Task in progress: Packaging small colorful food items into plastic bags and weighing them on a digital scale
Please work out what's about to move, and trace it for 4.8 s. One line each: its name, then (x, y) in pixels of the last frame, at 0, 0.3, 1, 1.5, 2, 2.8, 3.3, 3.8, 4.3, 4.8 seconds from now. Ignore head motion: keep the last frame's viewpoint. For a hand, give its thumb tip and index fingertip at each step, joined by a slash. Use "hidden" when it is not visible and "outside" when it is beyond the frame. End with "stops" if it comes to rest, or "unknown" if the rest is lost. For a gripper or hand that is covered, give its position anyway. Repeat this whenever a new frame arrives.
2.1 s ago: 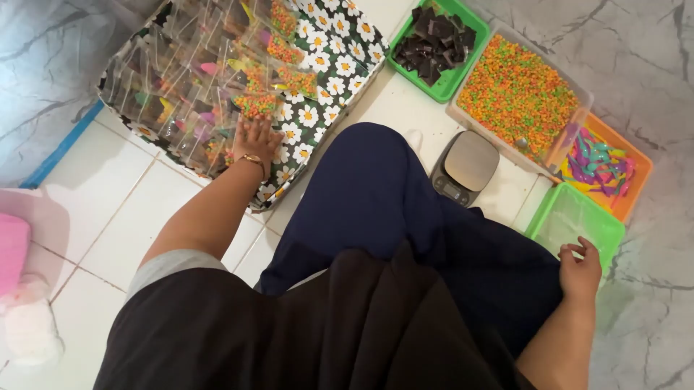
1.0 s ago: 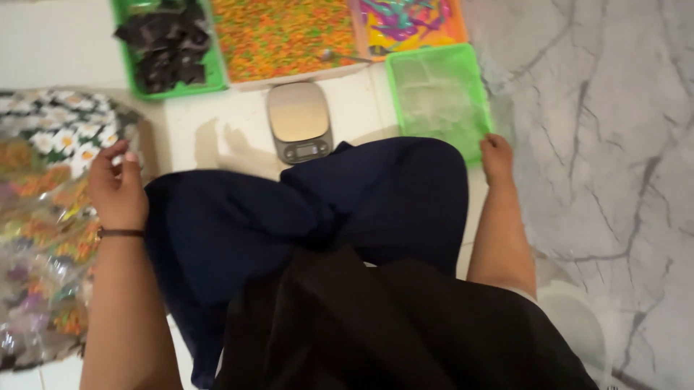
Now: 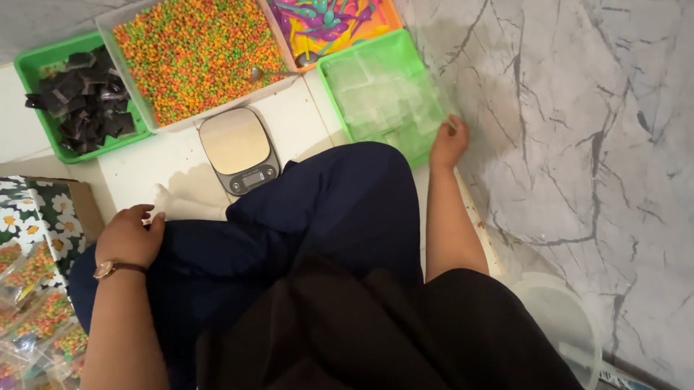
clear plastic zip bag: (432, 106) (445, 98) (268, 206) (260, 237) (256, 213) (192, 113) (190, 112) (192, 114) (182, 112) (153, 85)
small yellow plastic spoon: hidden hidden hidden hidden hidden hidden (318, 31) (220, 44) (188, 115) (165, 90)
left hand: (159, 218)/(151, 212) (157, 219)/(151, 210) (284, 255)/(228, 166) (284, 251)/(252, 202) (277, 239)/(244, 177) (219, 135)/(174, 94) (216, 131)/(170, 92) (217, 129)/(174, 92) (210, 124)/(162, 89) (187, 98)/(129, 64)
right hand: (447, 125)/(450, 116) (462, 134)/(474, 121) (305, 198)/(299, 175) (267, 240)/(260, 231) (267, 220)/(267, 207) (306, 58)/(306, 49) (314, 40)/(311, 38) (211, 66)/(215, 53) (227, 99)/(203, 80) (284, 73)/(290, 73)

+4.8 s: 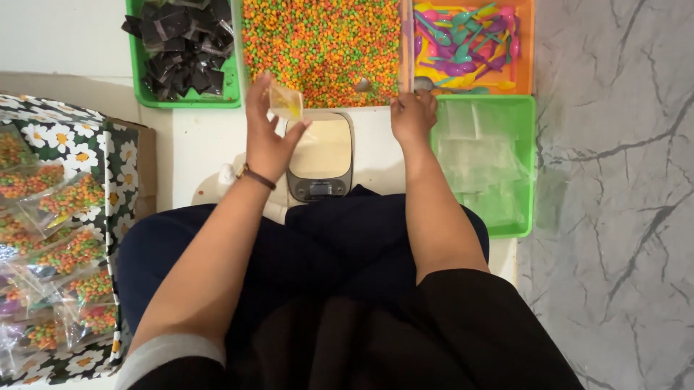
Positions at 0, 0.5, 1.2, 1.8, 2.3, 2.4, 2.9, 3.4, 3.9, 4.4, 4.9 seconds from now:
clear plastic zip bag: (286, 104) (253, 76) (245, 70) (245, 73) (258, 80) (261, 82) (285, 85) (329, 82) (343, 75) (336, 77) (338, 80)
small yellow plastic spoon: (293, 109) (266, 82) (255, 78) (248, 80) (258, 85) (259, 87) (284, 89) (327, 84) (339, 75) (331, 76) (332, 78)
metal scooping spoon: (376, 90) (375, 72) (314, 46) (291, 110) (371, 94) (379, 97) (417, 73) (380, 88) (382, 70) (404, 77) (377, 92)
left hand: (309, 121)/(271, 76) (284, 93)/(232, 56) (278, 90)/(220, 49) (279, 88)/(215, 52) (287, 97)/(232, 57) (289, 100)/(235, 60) (309, 103)/(267, 62) (345, 100)/(314, 58) (357, 93)/(332, 50) (351, 91)/(326, 54) (352, 100)/(329, 57)
right hand: (392, 101)/(397, 101) (398, 86)/(394, 85) (332, 73)/(332, 76) (307, 129)/(300, 117) (390, 113)/(383, 112) (407, 109)/(402, 102) (437, 94)/(435, 83) (420, 98)/(409, 91) (418, 83)/(411, 76) (427, 84)/(423, 78) (415, 93)/(404, 92)

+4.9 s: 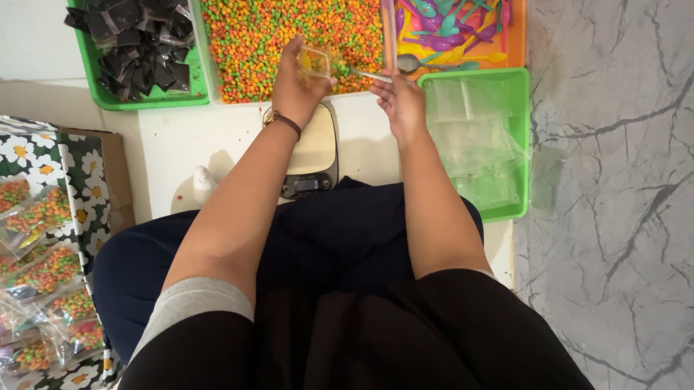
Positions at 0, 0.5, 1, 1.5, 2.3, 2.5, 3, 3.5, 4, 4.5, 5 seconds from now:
metal scooping spoon: (358, 73) (354, 50) (388, 44) (366, 82) (351, 50) (373, 37) (352, 77) (359, 52) (352, 45) (356, 79) (367, 43)
right hand: (397, 72)/(385, 71) (395, 63)/(383, 56) (421, 58)/(411, 50) (399, 73)/(387, 76) (401, 64)/(387, 59) (408, 59)/(396, 49) (379, 77)/(370, 74) (406, 67)/(397, 60) (398, 63)/(384, 56) (388, 78)/(377, 74) (418, 63)/(410, 56)

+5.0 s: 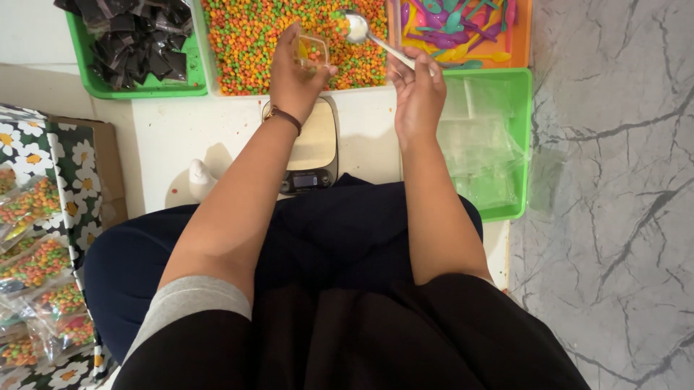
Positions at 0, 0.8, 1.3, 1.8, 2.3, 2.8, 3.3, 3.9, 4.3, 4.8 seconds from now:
clear plastic zip bag: (311, 52) (305, 52) (320, 137) (312, 160) (309, 140) (308, 129) (308, 129) (283, 163) (280, 137) (244, 141)
small yellow plastic spoon: (304, 48) (297, 48) (318, 127) (323, 135) (328, 127) (326, 117) (326, 117) (289, 146) (281, 141) (269, 136)
metal scooping spoon: (370, 36) (369, 70) (379, 67) stops
left hand: (332, 70)/(296, 24) (327, 65)/(285, 16) (349, 157)/(310, 97) (317, 183)/(275, 121) (255, 155)/(229, 135) (251, 151)/(229, 133) (255, 152)/(234, 133) (304, 201)/(261, 116) (290, 162)/(254, 117) (267, 150)/(221, 106)
right hand: (422, 58)/(413, 50) (400, 83)/(399, 74) (329, 139)/(331, 131) (338, 141)/(344, 126) (343, 125)/(347, 121) (363, 112)/(365, 108) (343, 127)/(344, 123) (300, 169)/(304, 172) (294, 87)/(286, 86) (221, 64)/(208, 52)

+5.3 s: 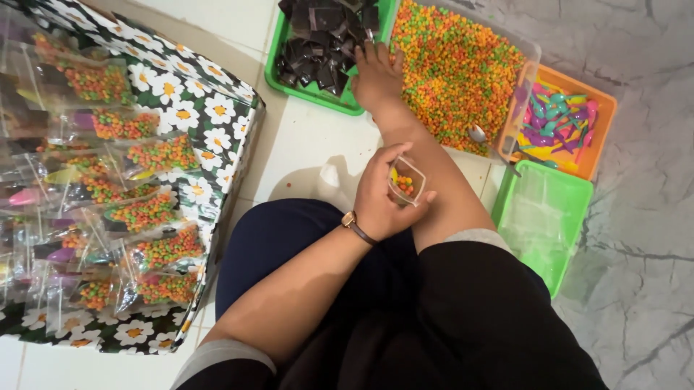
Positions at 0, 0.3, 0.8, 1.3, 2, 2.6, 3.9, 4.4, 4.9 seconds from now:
clear plastic zip bag: (406, 181) (403, 178) (421, 205) (455, 318) outside outside outside outside (182, 282)
small yellow plastic spoon: (396, 175) (396, 172) hidden hidden (443, 359) (445, 384) (454, 386) (326, 337) (173, 279)
dark chocolate sachet: (363, 41) (371, 48) (445, 195) (450, 315) outside outside outside (477, 356) (173, 238)
left hand: (429, 193)/(408, 144) (430, 188)/(402, 144) (441, 223)/(419, 173) (460, 304)/(459, 271) (459, 379)/(456, 359) outside/(458, 381) outside/(454, 386) (455, 378)/(449, 367) (151, 252)/(115, 248)
right hand: (356, 78)/(361, 47) (379, 53)/(377, 40) (458, 198)/(471, 186) (444, 342)/(458, 328) outside/(496, 375) outside (500, 375)/(498, 369) (426, 355)/(505, 336) (517, 283)/(562, 266)

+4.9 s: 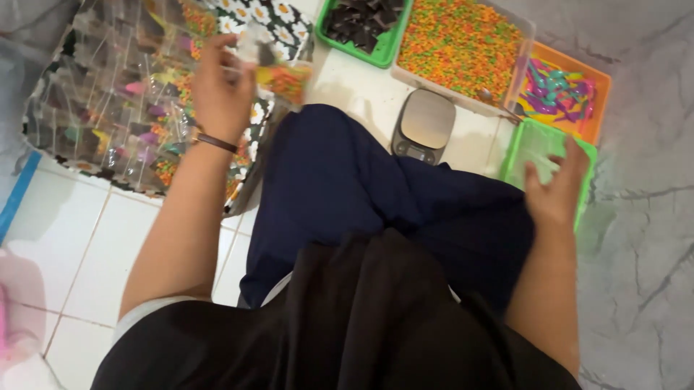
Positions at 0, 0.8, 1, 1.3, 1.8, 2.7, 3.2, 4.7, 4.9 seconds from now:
clear plastic zip bag: (271, 71) (226, 121) (212, 117) (207, 115) (203, 112) (241, 148) stops
small yellow plastic spoon: (264, 75) hidden hidden hidden hidden (247, 152) stops
clear plastic zip bag: hidden hidden hidden hidden hidden hidden (543, 200) (514, 171) (485, 175)
left hand: (247, 71)/(234, 39) (248, 147)/(263, 133) (254, 145)/(252, 128) (249, 137)/(241, 125) (232, 142)/(233, 129) (375, 106)/(375, 100) (374, 128)/(365, 118) (528, 217)/(534, 122) (497, 207)/(501, 137)
right hand: (530, 170)/(567, 137) (540, 176)/(554, 163) (538, 179)/(553, 166) (540, 179)/(554, 167) (555, 188)/(568, 177) (554, 231)/(556, 230) (548, 205)/(550, 199) (478, 232)/(512, 197) (491, 235)/(491, 211)

